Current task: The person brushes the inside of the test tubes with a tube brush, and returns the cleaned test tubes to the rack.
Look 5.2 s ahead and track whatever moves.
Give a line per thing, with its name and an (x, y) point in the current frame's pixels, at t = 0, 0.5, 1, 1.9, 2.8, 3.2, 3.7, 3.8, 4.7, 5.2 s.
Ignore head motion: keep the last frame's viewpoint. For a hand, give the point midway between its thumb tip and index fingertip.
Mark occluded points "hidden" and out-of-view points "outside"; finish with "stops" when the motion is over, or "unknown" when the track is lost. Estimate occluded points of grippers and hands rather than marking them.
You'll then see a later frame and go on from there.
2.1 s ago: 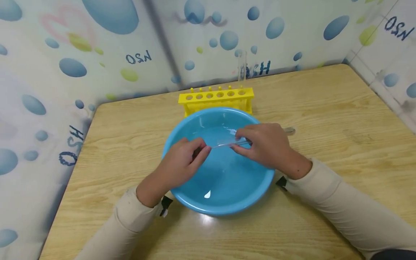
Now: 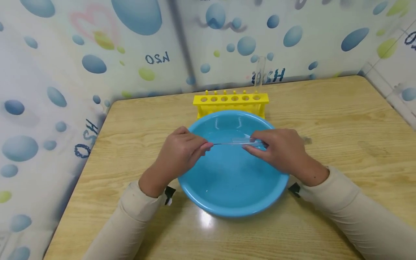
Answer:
wire-handled tube brush: (250, 143) (250, 142) (250, 145) (227, 145) (211, 146) (217, 144) (220, 143) (226, 146) (244, 145) (249, 146)
left hand: (207, 149) (206, 148) (205, 156) (178, 157) (159, 155) (165, 155) (170, 156) (174, 156) (198, 156) (204, 157)

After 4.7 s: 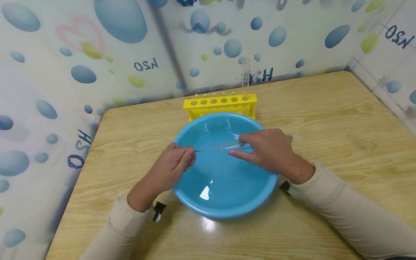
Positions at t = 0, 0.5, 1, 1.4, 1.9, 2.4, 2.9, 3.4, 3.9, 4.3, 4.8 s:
left hand: (189, 160) (195, 161) (197, 163) (191, 160) (187, 155) (192, 156) (192, 160) (191, 165) (186, 165) (187, 166) (191, 162)

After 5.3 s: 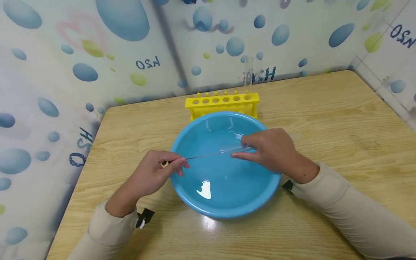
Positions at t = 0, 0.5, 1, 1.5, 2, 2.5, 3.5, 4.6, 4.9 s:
clear glass test tube: (256, 146) (257, 145) (256, 145) (257, 145) (257, 145) (256, 145) (257, 144) (269, 141) (272, 140)
wire-handled tube brush: (221, 152) (214, 154) (207, 155) (202, 157) (198, 157) (194, 158) (189, 157) stops
left hand: (182, 165) (174, 166) (166, 166) (159, 168) (153, 169) (149, 169) (141, 169) stops
right hand: (236, 155) (238, 156) (240, 157) (239, 157) (238, 156) (238, 156) (239, 154) (247, 152) (247, 148)

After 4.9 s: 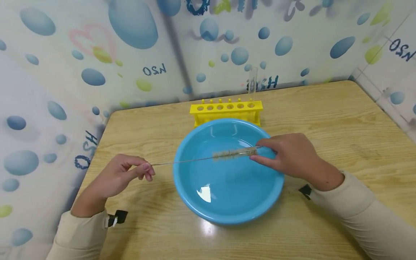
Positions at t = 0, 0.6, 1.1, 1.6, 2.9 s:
clear glass test tube: (275, 148) (282, 149) (289, 150) (285, 148) (224, 71)
wire-handled tube brush: (194, 160) (194, 161) (189, 161) (196, 172) (211, 168)
left hand: (147, 171) (146, 171) (142, 171) (152, 175) (173, 165)
right hand: (251, 155) (256, 154) (264, 153) (264, 140) (215, 72)

